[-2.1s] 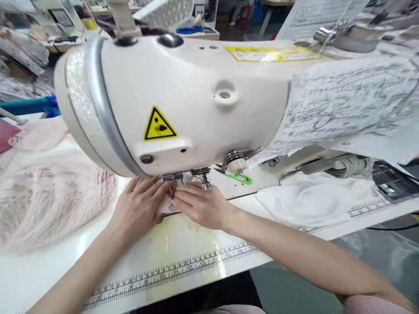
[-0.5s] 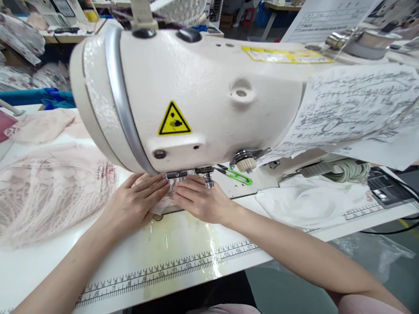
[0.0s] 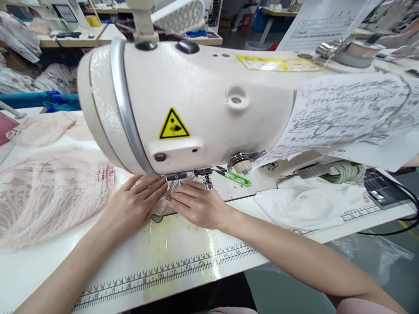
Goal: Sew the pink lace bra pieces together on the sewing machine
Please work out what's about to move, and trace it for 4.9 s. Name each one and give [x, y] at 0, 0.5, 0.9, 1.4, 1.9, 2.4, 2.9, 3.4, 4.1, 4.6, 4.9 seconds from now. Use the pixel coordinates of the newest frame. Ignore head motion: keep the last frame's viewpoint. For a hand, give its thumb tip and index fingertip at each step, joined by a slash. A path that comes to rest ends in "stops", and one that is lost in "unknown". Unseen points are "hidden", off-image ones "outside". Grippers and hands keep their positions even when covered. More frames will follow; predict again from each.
pink lace bra cup piece: [164, 201] [164, 201] [168, 197] [172, 198] [172, 197] [171, 195] [164, 192] [151, 187] [163, 199] stops
left hand: [155, 199]/[169, 185] [156, 197]/[170, 186] [163, 203]/[171, 185] [169, 206]/[174, 186] [170, 199]/[174, 182] [162, 199]/[170, 194] [157, 202]/[168, 195] [162, 211]/[160, 218] [165, 215]/[177, 189] [161, 213]/[176, 189] [164, 210]/[178, 186]
right hand: [177, 198]/[175, 202] [177, 198]/[175, 202] [183, 194]/[181, 199] [186, 189]/[183, 191] [188, 187]/[183, 186] [188, 187]/[181, 190] [180, 194]/[176, 198] [170, 211]/[172, 217] [170, 216]/[172, 218] stops

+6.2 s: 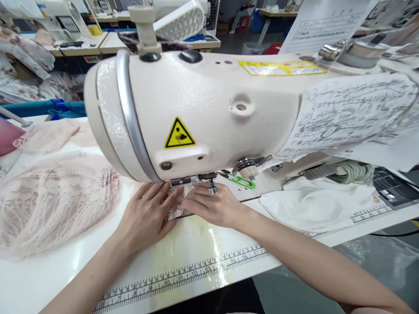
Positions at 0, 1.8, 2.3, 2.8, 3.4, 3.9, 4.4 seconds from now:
pink lace bra cup piece: [178, 201] [171, 193] [170, 190] [170, 189] [167, 187] [165, 186] [156, 182]
left hand: [174, 212]/[181, 188] [166, 202]/[172, 190] [173, 207]/[178, 189] [175, 205]/[178, 186] [173, 200]/[174, 186] [175, 201]/[176, 185] [176, 200]/[175, 183]

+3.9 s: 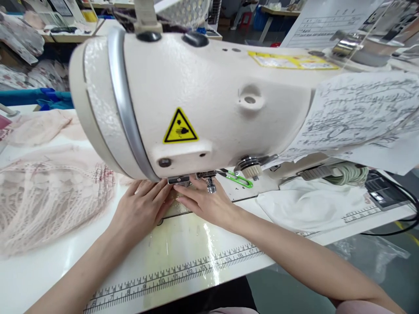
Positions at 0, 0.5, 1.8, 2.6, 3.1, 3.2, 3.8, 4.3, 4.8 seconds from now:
pink lace bra cup piece: [161, 183] [152, 179] [136, 174] hidden hidden hidden hidden hidden hidden
pink lace bra cup piece: [54, 197] [54, 197] [54, 197] [58, 194] [134, 239] [148, 247] [169, 229] [170, 233] [163, 234]
left hand: [172, 199]/[173, 183] [172, 198]/[172, 180] [128, 173]/[133, 174] outside unknown
right hand: [179, 197]/[174, 185] [181, 195]/[175, 180] [186, 187]/[184, 182] [189, 186]/[183, 183] [192, 181]/[187, 181] [194, 179]/[188, 179] [195, 181]/[182, 183] [194, 185]/[178, 182] [192, 187]/[181, 186]

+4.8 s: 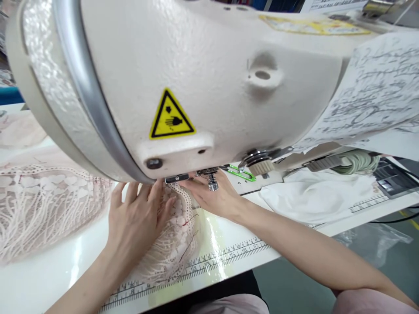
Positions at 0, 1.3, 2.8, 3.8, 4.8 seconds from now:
pink lace bra cup piece: [165, 232] [169, 227] [154, 218] [154, 206] [160, 202]
left hand: [170, 199]/[163, 179] [178, 204]/[181, 182] [146, 285]/[170, 267] [166, 224]/[170, 225] [168, 214]/[177, 193]
right hand: [193, 184]/[180, 183] [193, 183]/[176, 180] [189, 229]/[189, 225] [185, 216]/[185, 217] [184, 210]/[179, 212]

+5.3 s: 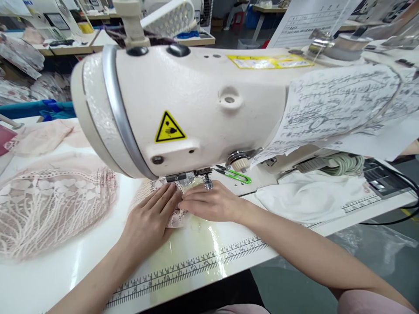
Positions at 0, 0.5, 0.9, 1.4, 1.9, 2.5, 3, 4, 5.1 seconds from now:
pink lace bra cup piece: [164, 202] [165, 201] [159, 198] [157, 197] [157, 196] [159, 196] [159, 194] [155, 190] [157, 190]
left hand: [181, 216]/[183, 190] [181, 214]/[185, 193] [169, 213]/[171, 210] [156, 209]/[167, 207] [163, 206]/[171, 199] [173, 207]/[178, 191] [173, 206]/[177, 188] [165, 204]/[175, 191] [171, 206]/[177, 187]
right hand: [189, 198]/[183, 204] [191, 195]/[184, 200] [181, 208]/[177, 209] [177, 205]/[174, 206] [182, 196]/[177, 200] [188, 189]/[180, 192] [190, 186]/[182, 188] [176, 201]/[173, 205] [186, 188]/[185, 194]

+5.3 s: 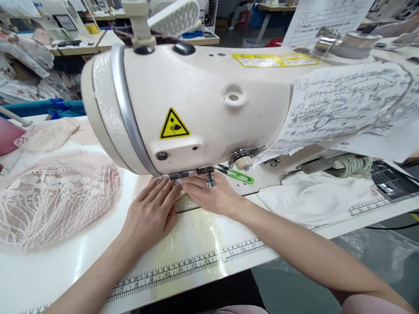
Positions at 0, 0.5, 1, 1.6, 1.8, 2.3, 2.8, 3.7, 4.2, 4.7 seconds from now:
left hand: [173, 205]/[180, 185] [173, 204]/[182, 196] [171, 203]/[174, 192] [168, 202]/[176, 186] stops
right hand: [189, 186]/[188, 191] [192, 184]/[187, 188] [183, 191]/[179, 195] [181, 193]/[178, 199] [184, 190]/[181, 197] [187, 187]/[184, 191] [191, 181]/[184, 184] [182, 197]/[177, 191] [182, 192]/[177, 183] [185, 191]/[179, 182]

